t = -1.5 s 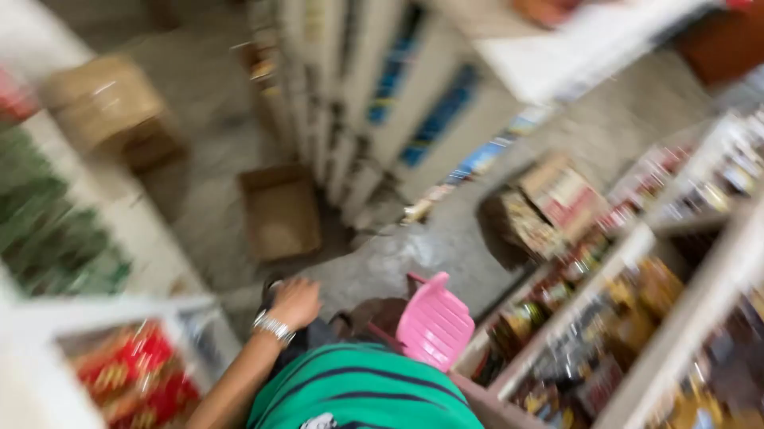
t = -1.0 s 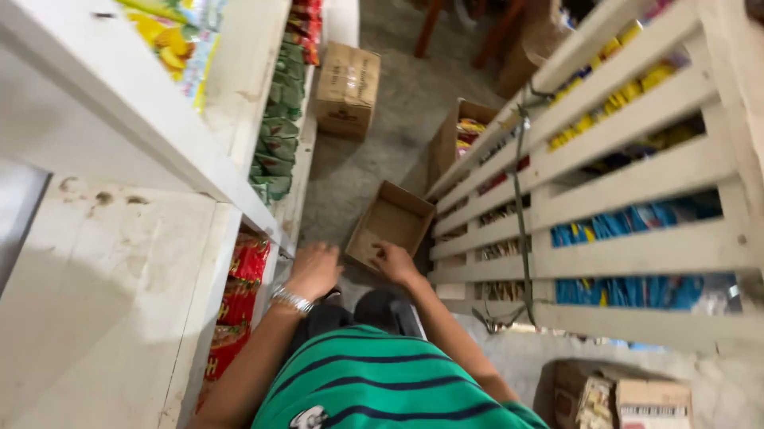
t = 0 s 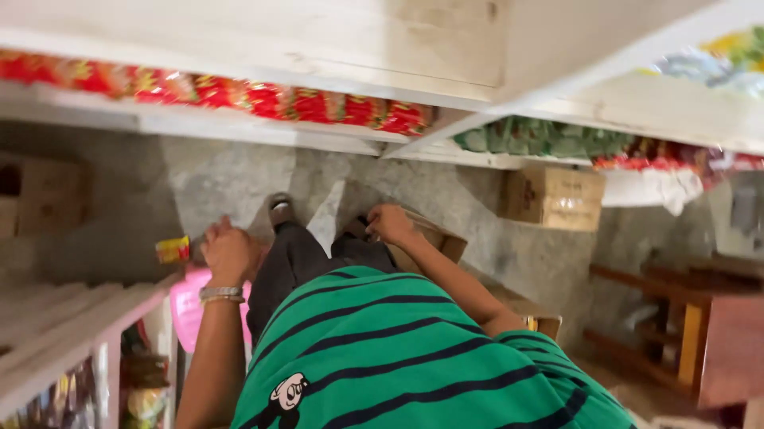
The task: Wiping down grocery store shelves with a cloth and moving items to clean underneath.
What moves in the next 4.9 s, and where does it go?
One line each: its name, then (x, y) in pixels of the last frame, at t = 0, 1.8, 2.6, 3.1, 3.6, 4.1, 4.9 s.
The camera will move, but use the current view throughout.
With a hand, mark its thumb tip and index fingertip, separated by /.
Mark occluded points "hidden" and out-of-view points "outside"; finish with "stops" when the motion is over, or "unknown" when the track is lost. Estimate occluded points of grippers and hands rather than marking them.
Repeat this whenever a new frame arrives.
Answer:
dark purple cloth: hidden hidden (326, 85) (242, 45) outside outside (449, 35)
left hand: (257, 239)/(243, 232) outside (272, 166)/(265, 150) (140, 36)/outside (74, 29)/outside outside (43, 15)/outside
right hand: (366, 226)/(367, 221) (90, 264)/(46, 218) (314, 92)/(331, 78) (175, 56)/(169, 41) outside outside outside

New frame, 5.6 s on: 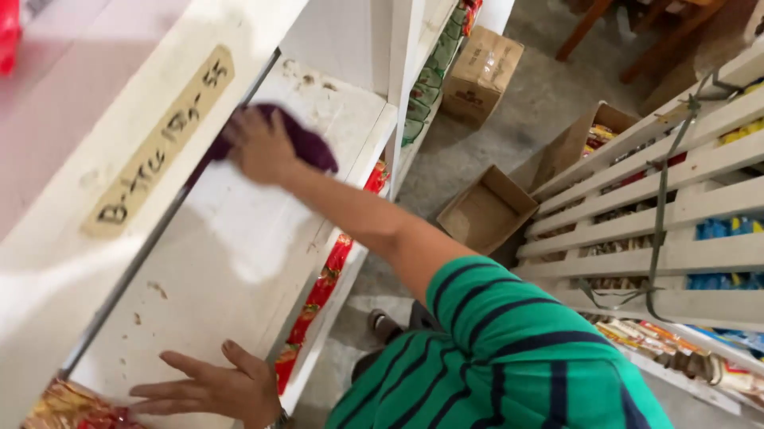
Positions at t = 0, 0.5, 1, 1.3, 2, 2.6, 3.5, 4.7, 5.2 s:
dark purple cloth: (282, 141) (336, 106) (460, 173) (424, 215) (154, 321) (300, 109) (321, 107) (281, 216) (276, 116)
right hand: (224, 157)/(217, 131) (310, 113)/(321, 87) (459, 154)/(450, 147) (469, 228)/(437, 219) (424, 266)/(416, 247) (461, 267)/(460, 251) (471, 293)/(471, 279) (438, 280)/(438, 259) (453, 278)/(454, 263)

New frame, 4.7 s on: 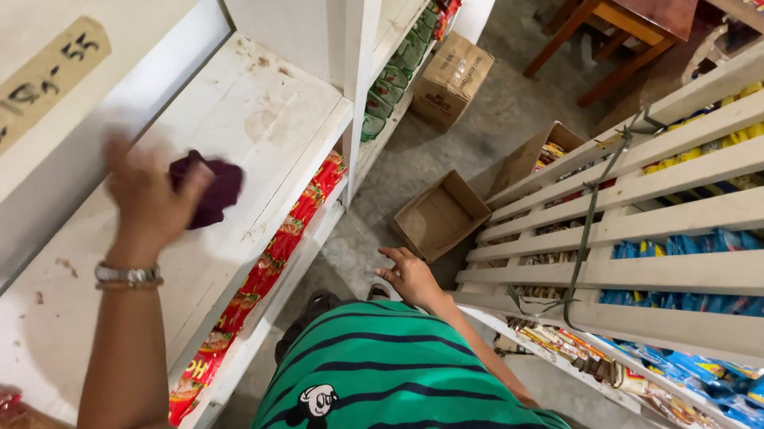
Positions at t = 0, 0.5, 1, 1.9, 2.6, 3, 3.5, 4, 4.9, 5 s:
dark purple cloth: (209, 188) (221, 85) (217, 47) (348, 189) (54, 325) (92, 249) (230, 99) (298, 95) (117, 326) (111, 333)
left hand: (198, 166)/(154, 143) (233, 85)/(228, 70) (240, 41)/(235, 48) (350, 179)/(341, 188) (92, 307)/(33, 301) (131, 232)/(77, 226) (256, 95)/(228, 72) (315, 105)/(311, 88) (146, 307)/(65, 323) (139, 317)/(67, 328)
right hand: (376, 270)/(381, 250) (392, 270)/(396, 255) (419, 286)/(425, 274) (415, 293)/(416, 277) (294, 353)/(293, 329) (331, 318)/(330, 297) (422, 294)/(424, 280) (424, 306)/(425, 294) (349, 331)/(345, 308) (345, 333)/(342, 310)

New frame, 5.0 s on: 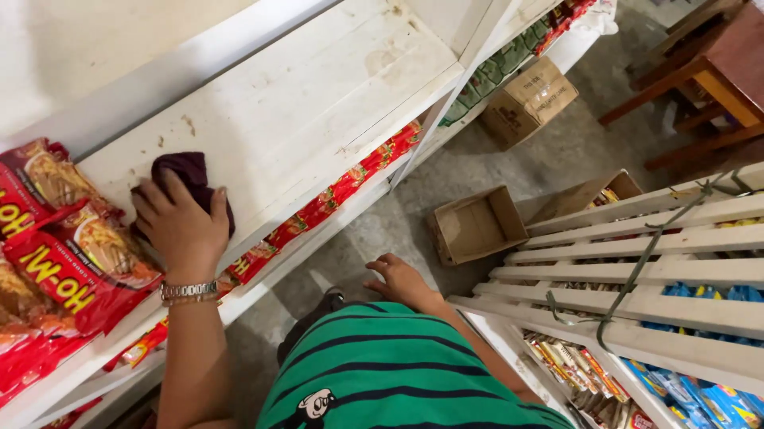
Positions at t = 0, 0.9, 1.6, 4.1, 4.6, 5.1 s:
dark purple cloth: (185, 191) (263, 57) (456, 67) (408, 49) (371, 113) (150, 195)
left hand: (213, 185)/(153, 171) (295, 67)/(266, 53) (466, 69)/(464, 67) unknown
right hand: (365, 284)/(367, 264) (437, 279)/(438, 266) (493, 285)/(490, 273) (371, 29)/(406, 26) (332, 93)/(340, 102) (233, 261)/(231, 210)

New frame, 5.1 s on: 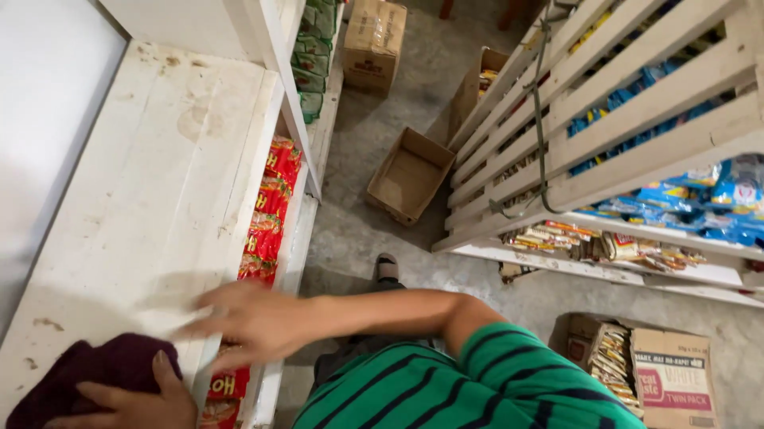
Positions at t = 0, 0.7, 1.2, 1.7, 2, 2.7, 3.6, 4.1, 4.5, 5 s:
dark purple cloth: (101, 375) (196, 90) (368, 103) (380, 104) outside outside outside outside outside (284, 10)
left hand: (158, 353)/(73, 384) (254, 99)/(199, 87) (369, 126)/(354, 106) (299, 106)/(232, 71) (292, 122)/(234, 88) (284, 145)/(255, 81) (313, 13)/outside (262, 149)/(260, 147) (252, 42)/(250, 32) (258, 41)/(240, 51)
right hand: (213, 378)/(174, 341) (462, 207)/(460, 192) (398, 109)/(374, 128) (376, 88)/(371, 100) outside (289, 13)/(284, 13) outside outside outside (293, 28)/(280, 15)

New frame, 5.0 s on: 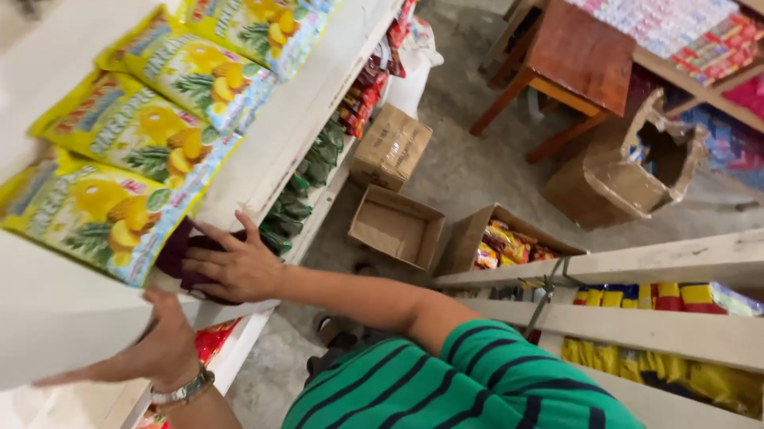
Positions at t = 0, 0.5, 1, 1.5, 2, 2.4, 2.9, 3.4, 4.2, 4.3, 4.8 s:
dark purple cloth: (195, 255) (261, 168) (349, 57) outside outside (434, 28) (366, 108) (254, 244) (300, 141) (318, 110) (378, 21)
left hand: (144, 292)/(57, 386) (280, 247)/(231, 244) (290, 224)/(247, 223) (297, 224)/(255, 223) (307, 229)/(268, 226) (303, 210)/(267, 205) (299, 240)/(248, 233) (159, 297)/(74, 409) (243, 239)/(201, 237) (194, 219)/(140, 226) (115, 278)/(80, 283)
right hand: (196, 285)/(186, 262) (278, 170)/(272, 151) (353, 58)/(354, 42) outside outside outside (362, 114)/(348, 84) (238, 247)/(233, 216) (301, 150)/(290, 121) (316, 119)/(309, 91) (380, 22)/(378, 7)

